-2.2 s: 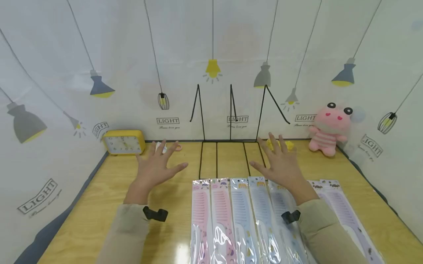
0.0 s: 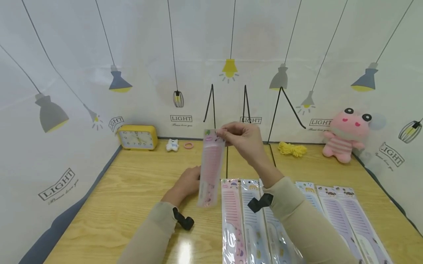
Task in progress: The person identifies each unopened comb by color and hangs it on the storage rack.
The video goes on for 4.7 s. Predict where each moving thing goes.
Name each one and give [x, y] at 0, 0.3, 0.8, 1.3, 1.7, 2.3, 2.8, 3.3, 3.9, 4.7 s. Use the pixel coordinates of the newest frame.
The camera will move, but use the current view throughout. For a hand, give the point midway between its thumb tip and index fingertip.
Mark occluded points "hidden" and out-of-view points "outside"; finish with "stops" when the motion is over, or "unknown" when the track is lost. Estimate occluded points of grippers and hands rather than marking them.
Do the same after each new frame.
pink comb in clear packaging: [211, 169] [210, 166] [206, 158] [204, 155] [208, 148] [210, 126] [204, 125] [211, 125] stops
right hand: [218, 132] [215, 129] [211, 125] [208, 121] [210, 114] [212, 100] [215, 103] [220, 116] [228, 123] [231, 181]

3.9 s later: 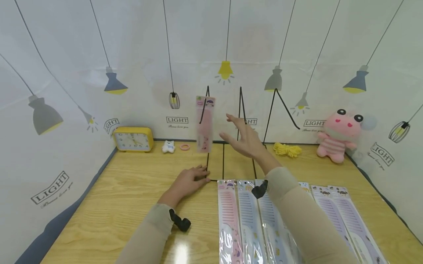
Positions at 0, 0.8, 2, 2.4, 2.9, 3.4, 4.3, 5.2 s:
pink comb in clear packaging: [229, 221] [229, 221] [228, 214] [228, 211] [228, 212] [228, 212] [227, 204] [218, 179]
right hand: [223, 124] [227, 182] [233, 173] [235, 170] [235, 170] [234, 169] [235, 159] [227, 142]

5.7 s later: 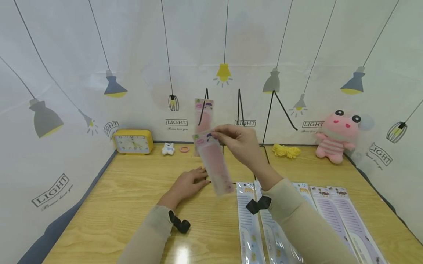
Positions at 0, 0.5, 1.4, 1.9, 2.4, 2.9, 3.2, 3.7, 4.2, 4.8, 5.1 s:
pink comb in clear packaging: [214, 164] [213, 155] [211, 139] [205, 130] stops
right hand: [213, 134] [208, 125] [209, 114] [211, 108] [214, 116] [217, 133] [219, 138] [227, 144] [239, 160] [248, 175] [250, 180]

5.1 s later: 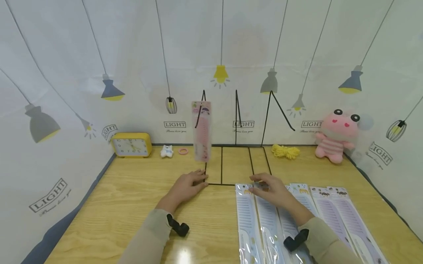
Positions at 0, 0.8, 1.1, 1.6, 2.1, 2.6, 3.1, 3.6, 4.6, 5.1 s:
blue comb in clear packaging: [248, 224] [248, 224] [247, 224] [246, 224] [246, 222] [248, 220] [248, 220] [249, 218] [246, 199] [243, 189]
right hand: [249, 181] [248, 185] [247, 186] [248, 186] [250, 183] [252, 180] [252, 180] [254, 176] [254, 156] [253, 149]

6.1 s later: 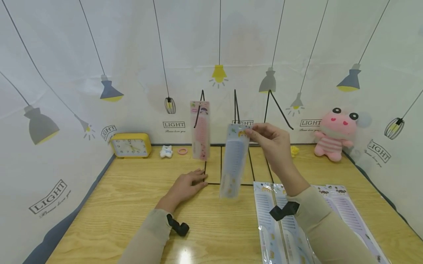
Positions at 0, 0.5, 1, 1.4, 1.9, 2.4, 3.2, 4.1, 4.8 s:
blue comb in clear packaging: [234, 161] [235, 160] [235, 158] [235, 154] [235, 144] [235, 134] stops
right hand: [247, 131] [247, 130] [246, 129] [245, 126] [243, 118] [242, 109] [251, 134] [265, 178] [264, 182]

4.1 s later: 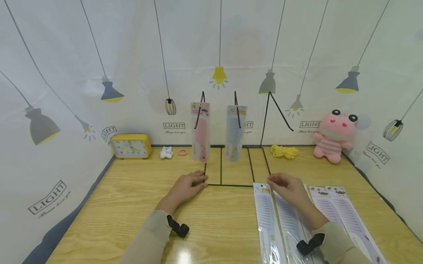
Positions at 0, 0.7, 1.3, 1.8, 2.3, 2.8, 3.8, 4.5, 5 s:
blue comb in clear packaging: [267, 224] [267, 224] [267, 223] [267, 221] [267, 220] [266, 218] [266, 211] [262, 201] [253, 187]
right hand: [265, 179] [263, 183] [262, 184] [265, 185] [267, 181] [269, 179] [266, 165] [263, 156] [258, 148]

